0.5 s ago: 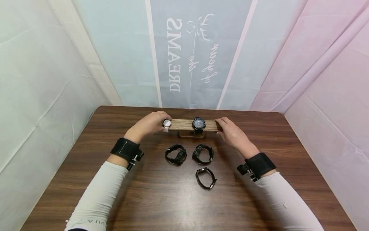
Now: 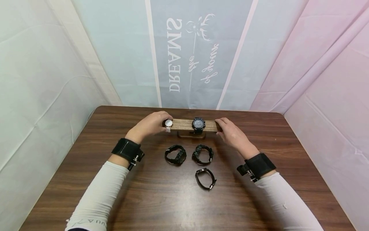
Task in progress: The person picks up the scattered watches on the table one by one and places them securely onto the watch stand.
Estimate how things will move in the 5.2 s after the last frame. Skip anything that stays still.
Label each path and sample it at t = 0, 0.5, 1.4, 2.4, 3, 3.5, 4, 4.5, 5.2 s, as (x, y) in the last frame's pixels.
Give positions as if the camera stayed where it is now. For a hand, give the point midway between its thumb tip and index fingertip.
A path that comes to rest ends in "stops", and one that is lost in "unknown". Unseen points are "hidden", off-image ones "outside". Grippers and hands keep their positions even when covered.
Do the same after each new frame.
small white watch: (168, 124) (170, 125) (179, 125) (186, 126) stops
left hand: (172, 126) (174, 126) (183, 125) (190, 126) (192, 126) (192, 126) (192, 126) (190, 126) (180, 125)

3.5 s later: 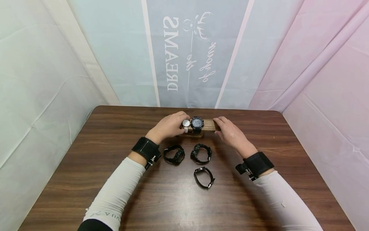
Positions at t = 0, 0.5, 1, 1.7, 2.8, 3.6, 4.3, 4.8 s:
left hand: (190, 125) (190, 125) (188, 125) (178, 125) (174, 135) (179, 151) (181, 158) (182, 159)

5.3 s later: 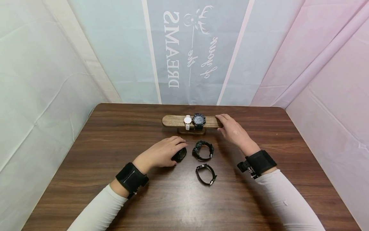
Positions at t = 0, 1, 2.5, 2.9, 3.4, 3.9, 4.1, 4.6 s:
black digital sports watch: (179, 153) (180, 154) (181, 147) (182, 146) (182, 146) (182, 147) (183, 147) (184, 144)
left hand: (184, 155) (184, 154) (186, 150) (186, 148) (187, 149) (191, 148) (190, 148) (189, 144)
right hand: (220, 123) (220, 123) (220, 123) (220, 123) (220, 123) (220, 122) (220, 121) (207, 128)

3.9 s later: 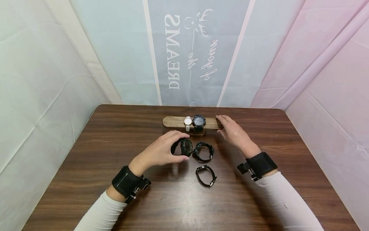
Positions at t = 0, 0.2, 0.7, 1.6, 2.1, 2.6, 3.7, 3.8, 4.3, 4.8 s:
black digital sports watch: (183, 148) (183, 147) (185, 145) (188, 149) (189, 150) (194, 147) (215, 135) (217, 134) (224, 131) (230, 129)
left hand: (191, 149) (190, 148) (190, 145) (192, 148) (193, 148) (185, 138) (172, 123) stops
right hand: (221, 124) (220, 123) (207, 129) (192, 152) (193, 153) (200, 148) (222, 138) (223, 137) (230, 134) (236, 131)

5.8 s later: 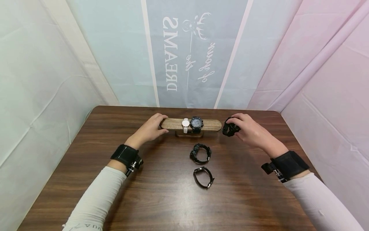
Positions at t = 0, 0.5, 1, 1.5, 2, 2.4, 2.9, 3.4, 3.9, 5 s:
black digital sports watch: (230, 128) (226, 127) (222, 127) (218, 126) (215, 127) (212, 126) (210, 126) stops
right hand: (236, 129) (231, 128) (225, 128) (221, 128) (217, 127) (216, 126) (214, 125) stops

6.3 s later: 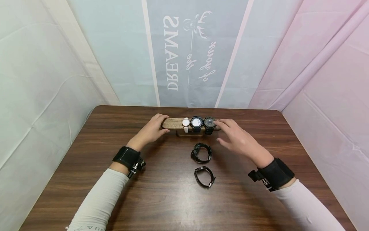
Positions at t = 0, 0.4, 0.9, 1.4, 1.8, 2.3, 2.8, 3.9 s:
black chunky sports watch: (201, 153) (201, 153) (201, 153) (201, 153) (198, 152) (197, 152) (195, 151) (194, 146)
right hand: (219, 131) (218, 138) (212, 144) (203, 148) (197, 149) (196, 152) (195, 151) (194, 145)

